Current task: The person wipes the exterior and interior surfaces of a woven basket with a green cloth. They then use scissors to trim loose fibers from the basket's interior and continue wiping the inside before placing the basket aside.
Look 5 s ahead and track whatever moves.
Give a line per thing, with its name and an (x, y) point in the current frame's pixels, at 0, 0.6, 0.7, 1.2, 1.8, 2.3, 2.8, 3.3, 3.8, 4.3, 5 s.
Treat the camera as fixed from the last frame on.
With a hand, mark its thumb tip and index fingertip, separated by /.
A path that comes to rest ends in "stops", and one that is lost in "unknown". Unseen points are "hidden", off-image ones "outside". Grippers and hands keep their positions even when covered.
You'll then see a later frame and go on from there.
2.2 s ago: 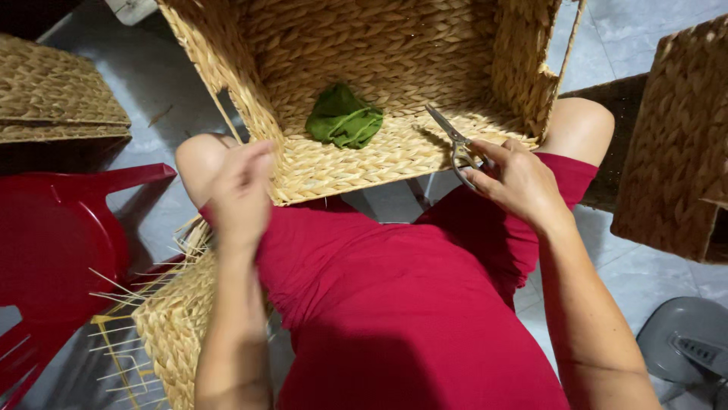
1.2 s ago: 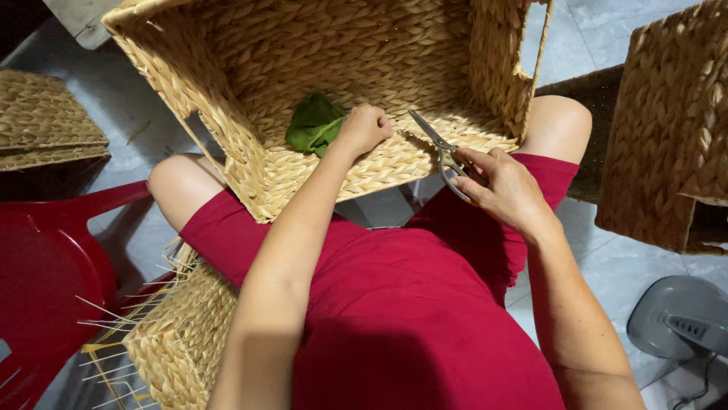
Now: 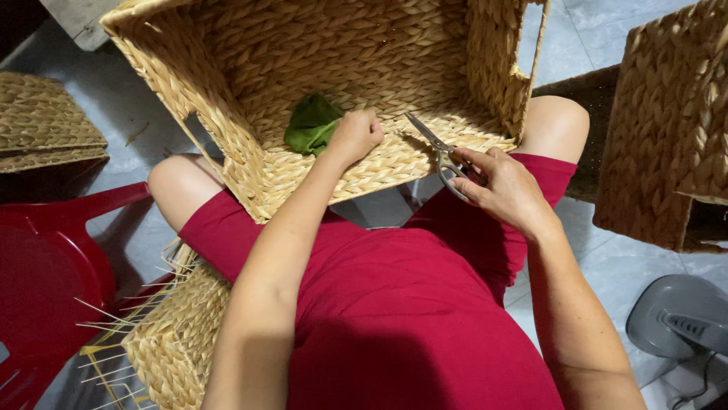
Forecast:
woven rectangular basket: (337, 85) (332, 74) (332, 74) (332, 74) (332, 74) (332, 74) (332, 74) (332, 74) (335, 55) (322, 63) (290, 42)
metal scissors: (441, 151) (419, 161) (409, 158) (404, 161) (419, 155) (233, 184) (62, 38) outside hidden hidden (196, 136)
green cloth: (312, 125) (312, 125) (312, 125) (312, 125) (312, 125) (312, 125) (308, 121) (346, 111) (336, 148) (374, 129) (397, 129)
small loose fiber: hidden hidden (374, 127) (356, 97) (114, 201) hidden hidden hidden hidden hidden hidden
left hand: (379, 127)/(375, 127) (377, 123)/(372, 123) (376, 125)/(372, 124) (364, 100)/(363, 102) (125, 211)/(98, 198) (260, 186)/(256, 155) (85, 23)/(75, 12) outside (245, 106)/(207, 79) (233, 108)/(199, 72) (261, 81)/(215, 34)
right hand: (455, 184)/(459, 152) (432, 190)/(432, 155) (419, 187)/(422, 153) (413, 180)/(413, 160) (443, 185)/(435, 148) (322, 192)/(299, 168) (316, 145)/(295, 110) (355, 106)/(336, 88) (343, 155)/(338, 142) (358, 137)/(373, 134) (407, 166)/(401, 121)

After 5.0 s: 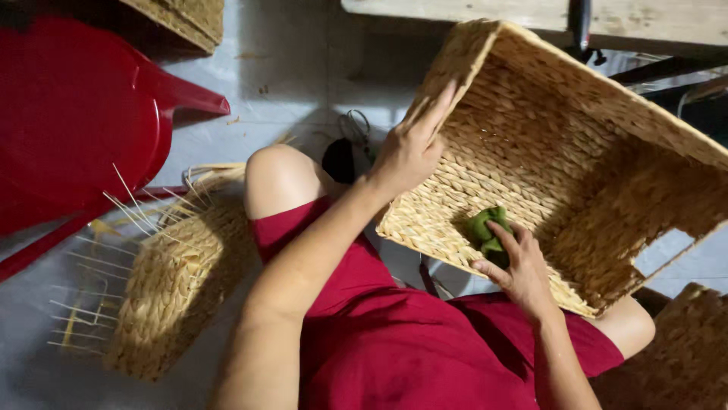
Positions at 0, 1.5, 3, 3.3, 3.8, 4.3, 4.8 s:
woven rectangular basket: (552, 165) (521, 206) (598, 202) (608, 221) (627, 236) outside outside
metal scissors: (358, 131) (362, 109) (570, 3) stops
green cloth: (490, 231) (490, 238) (413, 204) (512, 241) (413, 208) (504, 234) (491, 240)
left hand: (441, 133)/(449, 83) (361, 124)/(359, 123) (395, 140)/(401, 101) (391, 154)/(401, 114) (392, 157)/(410, 116) (434, 137)/(474, 96) (636, 51)/outside
right hand: (478, 264)/(494, 227) (484, 261)/(495, 241) (415, 210)/(410, 193) (518, 248)/(520, 252) (415, 218)/(415, 203) (514, 244)/(522, 245) (504, 244)/(509, 234)

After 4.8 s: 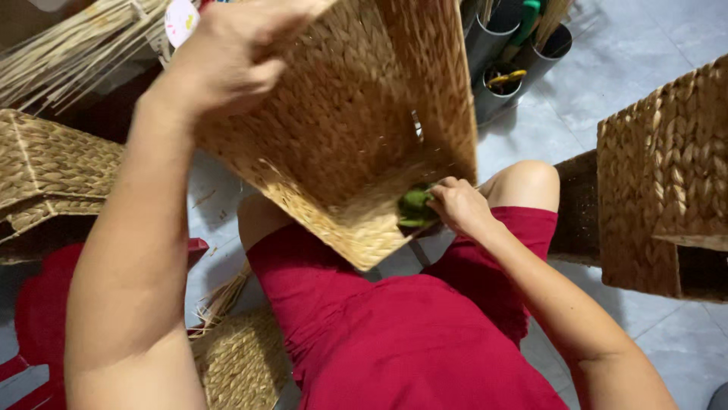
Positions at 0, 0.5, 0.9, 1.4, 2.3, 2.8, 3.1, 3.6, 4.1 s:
woven rectangular basket: (347, 114) (343, 109) (353, 111) (344, 111) (360, 119) (364, 120) (360, 123) (363, 90) (371, 87)
green cloth: (417, 207) (411, 185) (355, 201) (401, 168) (342, 201) (388, 167) (344, 193) (340, 192) (395, 159)
right hand: (427, 203)/(428, 193) (409, 184)/(407, 170) (358, 206)/(358, 195) (405, 160)/(398, 150) (348, 195)/(343, 185) (392, 175)/(390, 169) (358, 197)/(347, 185) (351, 195)/(342, 187) (401, 164)/(398, 156)

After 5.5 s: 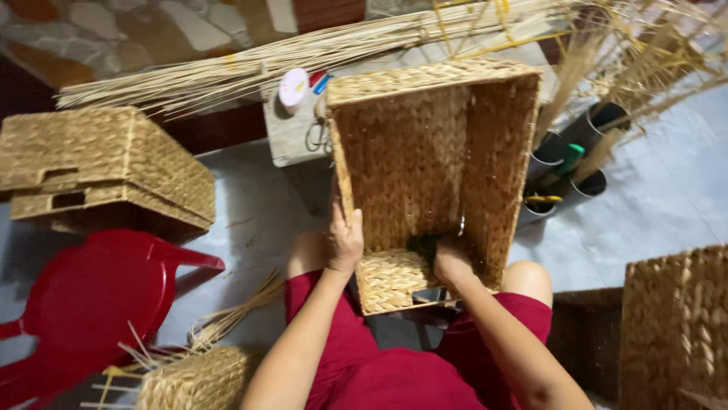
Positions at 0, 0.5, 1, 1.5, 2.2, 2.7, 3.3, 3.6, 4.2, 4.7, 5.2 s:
woven rectangular basket: (430, 182) (417, 180) (412, 178) (415, 176) (410, 185) (470, 208) (453, 236) (459, 255) (456, 248) (454, 257) (452, 257)
green cloth: (425, 247) (388, 271) (426, 248) (449, 244) (443, 253) (439, 300) (414, 286) (403, 307) (361, 309) (440, 293) (435, 286)
left hand: (360, 206)/(341, 187) (354, 206)/(331, 185) (351, 210)/(329, 187) (350, 214)/(326, 191) (363, 251)/(348, 233) (391, 205)/(404, 159) (386, 181)/(471, 165) (377, 184)/(422, 160) (312, 248)/(305, 207) (307, 264)/(302, 226) (305, 264)/(298, 224)
right hand: (435, 253)/(437, 239) (370, 273)/(364, 251) (418, 256)/(415, 250) (439, 248)/(433, 239) (444, 263)/(439, 242) (443, 284)/(435, 265) (411, 291)/(409, 265) (404, 309)/(393, 291) (366, 311)/(350, 285) (436, 302)/(428, 279) (455, 303)/(438, 286)

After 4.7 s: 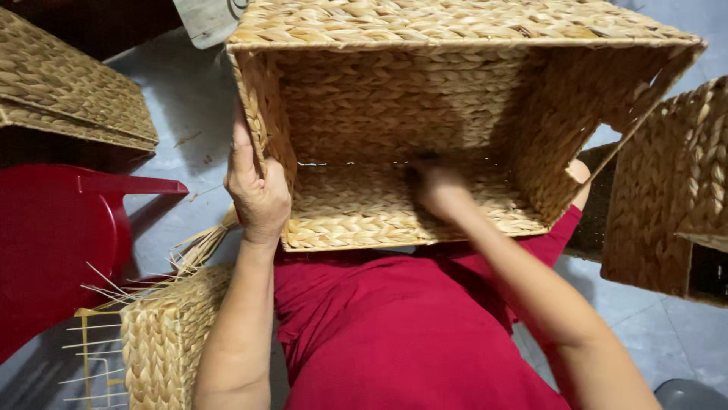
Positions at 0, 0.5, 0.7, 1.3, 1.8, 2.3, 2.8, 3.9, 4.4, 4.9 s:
woven rectangular basket: (438, 125) (436, 127) (440, 129) (420, 128) (421, 131) (435, 130) stops
green cloth: (423, 177) (417, 171) (486, 173) (380, 192) (379, 196) (454, 193) (329, 181) (398, 171) (380, 173) (309, 53)
left hand: (263, 162)/(241, 111) (261, 162)/(236, 110) (263, 159)/(240, 107) (258, 161)/(231, 105) (258, 159)/(231, 104) (260, 160)/(235, 105) (261, 156)/(239, 106) (266, 155)/(243, 103) (271, 141)/(245, 83) (269, 149)/(248, 86)
right hand: (420, 187)/(409, 164) (440, 185)/(420, 170) (486, 180)/(474, 159) (407, 222)/(384, 207) (360, 228)/(342, 208) (478, 222)/(460, 200) (336, 211)/(311, 188) (440, 199)/(412, 178) (390, 190)/(378, 170) (316, 103)/(302, 61)

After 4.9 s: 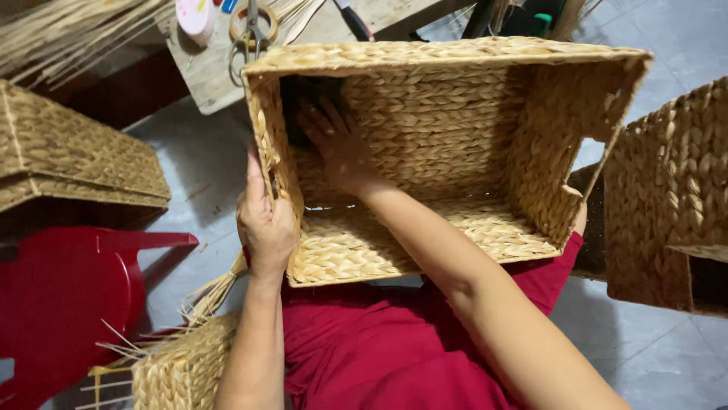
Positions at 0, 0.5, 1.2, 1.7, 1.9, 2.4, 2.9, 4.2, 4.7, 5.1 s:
green cloth: (309, 105) (506, 94) (355, 95) (459, 92) (357, 100) (463, 108) (350, 139) (326, 194) (455, 181) (337, 121)
left hand: (276, 195)/(254, 140) (281, 193)/(262, 134) (279, 200)/(258, 140) (286, 187)/(269, 132) (284, 186)/(266, 133) (286, 191)/(270, 134) (284, 194)/(267, 137) (284, 200)/(262, 148) (280, 199)/(260, 144) (275, 203)/(252, 145)
right hand: (318, 148)/(303, 112) (487, 120)/(502, 93) (370, 116)/(355, 98) (443, 114)/(457, 86) (351, 124)/(347, 95) (469, 138)/(465, 109) (351, 166)/(346, 146) (363, 206)/(343, 204) (473, 176)/(468, 157) (345, 154)/(327, 134)

